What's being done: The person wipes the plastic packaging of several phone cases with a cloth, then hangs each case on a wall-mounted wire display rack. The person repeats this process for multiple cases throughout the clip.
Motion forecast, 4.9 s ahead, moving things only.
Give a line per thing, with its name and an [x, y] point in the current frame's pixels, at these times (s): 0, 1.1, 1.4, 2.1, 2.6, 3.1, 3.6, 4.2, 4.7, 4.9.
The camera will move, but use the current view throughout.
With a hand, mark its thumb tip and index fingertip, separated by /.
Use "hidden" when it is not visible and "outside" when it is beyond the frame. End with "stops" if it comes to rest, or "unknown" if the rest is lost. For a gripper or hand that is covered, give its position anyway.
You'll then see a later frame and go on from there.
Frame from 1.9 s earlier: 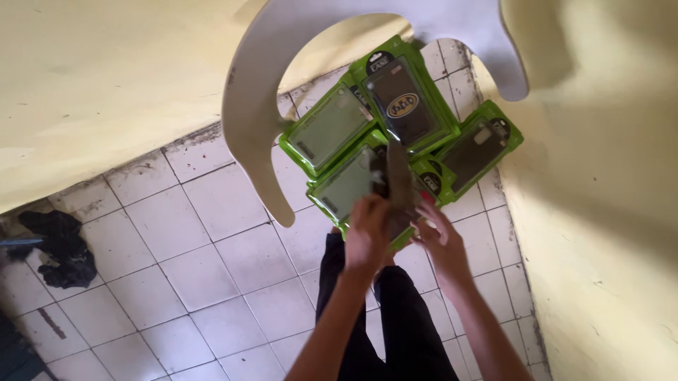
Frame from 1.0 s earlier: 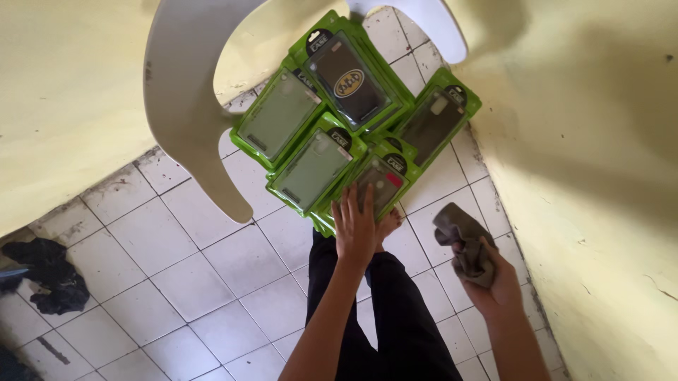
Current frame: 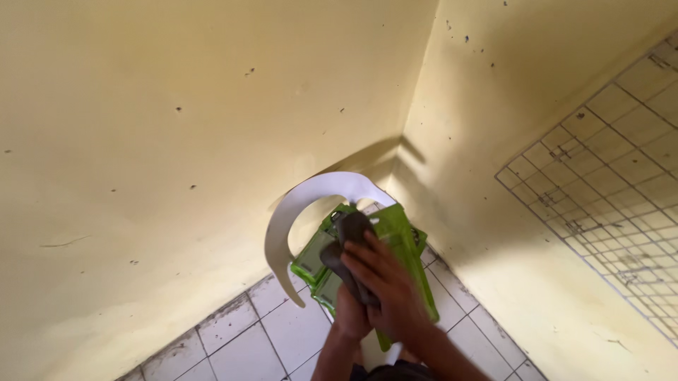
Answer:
dark brown wiping cloth: [350, 249] [299, 294] [297, 324] [418, 296] [304, 259] [342, 294] [353, 264] [358, 268] stops
packaged dark case with red label: [400, 270] [333, 287] [334, 275] [327, 245] [349, 258] [298, 258] [322, 308] [418, 283] outside outside
left hand: [359, 269]/[376, 255] [295, 242]/[328, 237] [303, 233]/[338, 228] [308, 251]/[312, 228] [323, 252]/[347, 241] [281, 252]/[297, 242] [303, 306]/[318, 301] [398, 269]/[410, 273] outside outside
right hand: [365, 287]/[343, 253] [342, 315]/[314, 288] [339, 351]/[319, 329] [448, 275]/[426, 269] [350, 280]/[322, 248] [378, 329]/[355, 298] [356, 293]/[353, 272] [465, 277]/[453, 268] outside outside

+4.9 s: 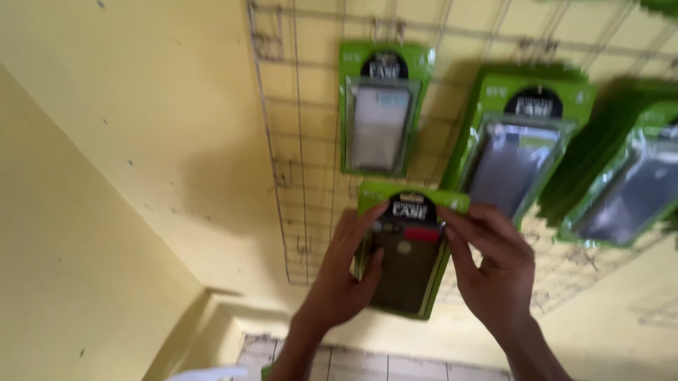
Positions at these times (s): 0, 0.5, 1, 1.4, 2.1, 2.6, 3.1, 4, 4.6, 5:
packaged dark case with red label: [406, 251] [415, 127] [426, 107] [375, 111] hidden hidden hidden hidden hidden hidden
left hand: [378, 256]/[383, 205] [404, 113]/[397, 50] [417, 112]/[410, 57] [346, 162]/[323, 115] outside outside outside outside outside outside
right hand: [449, 234]/[444, 209] [455, 106]/[458, 67] [433, 119]/[462, 58] [368, 180]/[386, 135] outside outside outside outside outside outside

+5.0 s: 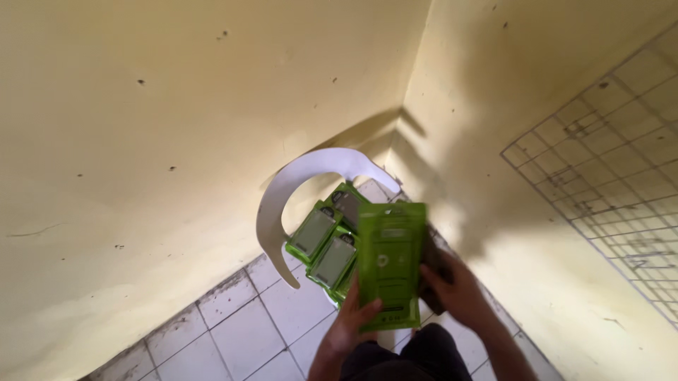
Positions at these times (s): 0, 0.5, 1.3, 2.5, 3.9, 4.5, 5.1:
dark brown wiping cloth: [432, 273] [407, 275] [366, 262] [422, 315] [350, 276] hidden hidden
packaged black case with oval logo: [391, 267] [422, 262] [396, 283] [366, 271] [346, 345] [406, 299] outside
left hand: [379, 303]/[368, 259] [418, 302]/[404, 253] [370, 284]/[380, 267] [342, 278]/[341, 261] [322, 329]/[341, 323] [394, 273]/[392, 271] outside
right hand: [423, 269]/[419, 258] [416, 289]/[394, 256] [368, 274]/[348, 251] [415, 295]/[415, 278] [350, 260]/[359, 267] [451, 279]/[450, 259] outside

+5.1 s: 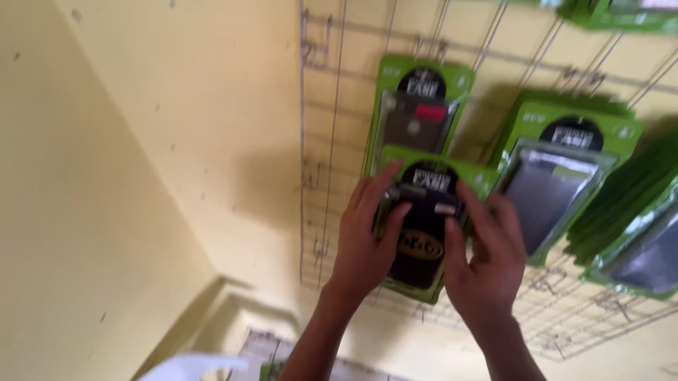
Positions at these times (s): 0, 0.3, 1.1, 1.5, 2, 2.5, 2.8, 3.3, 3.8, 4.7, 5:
packaged black case with oval logo: [426, 228] [443, 158] [454, 141] [393, 139] hidden hidden hidden hidden hidden hidden hidden
left hand: [404, 206]/[396, 164] [428, 117]/[424, 65] [424, 134]/[419, 88] [259, 327]/[253, 309] outside outside outside outside outside outside outside
right hand: [450, 221]/[462, 185] [461, 138]/[482, 90] [431, 174]/[459, 136] [330, 290]/[324, 273] outside outside outside outside outside outside outside

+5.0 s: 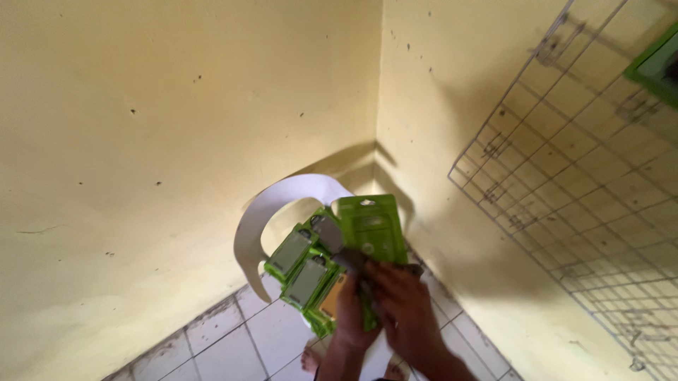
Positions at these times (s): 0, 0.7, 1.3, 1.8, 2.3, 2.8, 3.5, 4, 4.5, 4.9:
dark brown wiping cloth: [366, 270] [406, 199] [374, 236] [387, 186] [400, 188] [384, 213] [320, 229] [338, 256] [336, 265] [321, 257]
packaged maroon phone case: [373, 249] [413, 264] [366, 217] [374, 219] [362, 243] [358, 261] [324, 231] [293, 240] [289, 287] [298, 292]
left hand: [353, 268]/[380, 257] [381, 259]/[410, 253] [337, 214]/[366, 206] [354, 233]/[351, 206] [335, 238]/[335, 216] [347, 256]/[360, 234] [301, 221]/[328, 206] [269, 233]/[291, 220] [270, 284]/[279, 278] [279, 288]/[290, 283]
right hand: [379, 307]/[370, 291] [424, 231]/[413, 205] [380, 266]/[369, 242] [388, 209]/[404, 173] [408, 167]/[396, 166] [400, 192]/[396, 190] [321, 259]/[317, 232] [342, 273]/[339, 256] [333, 265]/[340, 265] [330, 258]/[340, 250]

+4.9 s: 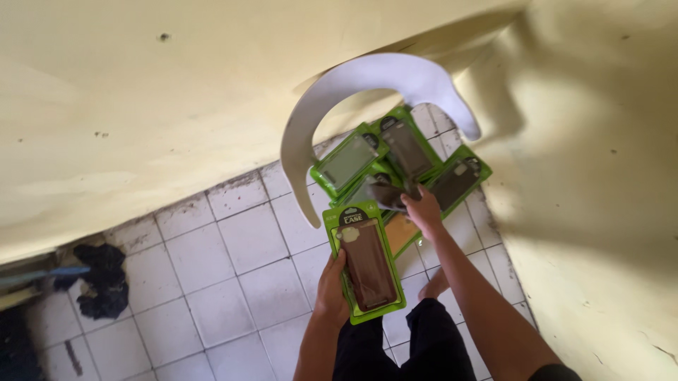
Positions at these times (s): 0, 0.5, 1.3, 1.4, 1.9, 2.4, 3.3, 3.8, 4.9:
dark brown wiping cloth: [392, 194] [398, 206] [398, 206] [398, 206] [398, 206] [398, 206] [398, 206] [398, 206] [478, 249]
packaged maroon phone case: [364, 262] [476, 266] hidden hidden hidden hidden hidden hidden hidden
left hand: [340, 252]/[352, 241] [456, 244]/[462, 233] unknown
right hand: [403, 197]/[417, 186] [536, 264]/[507, 255] outside unknown

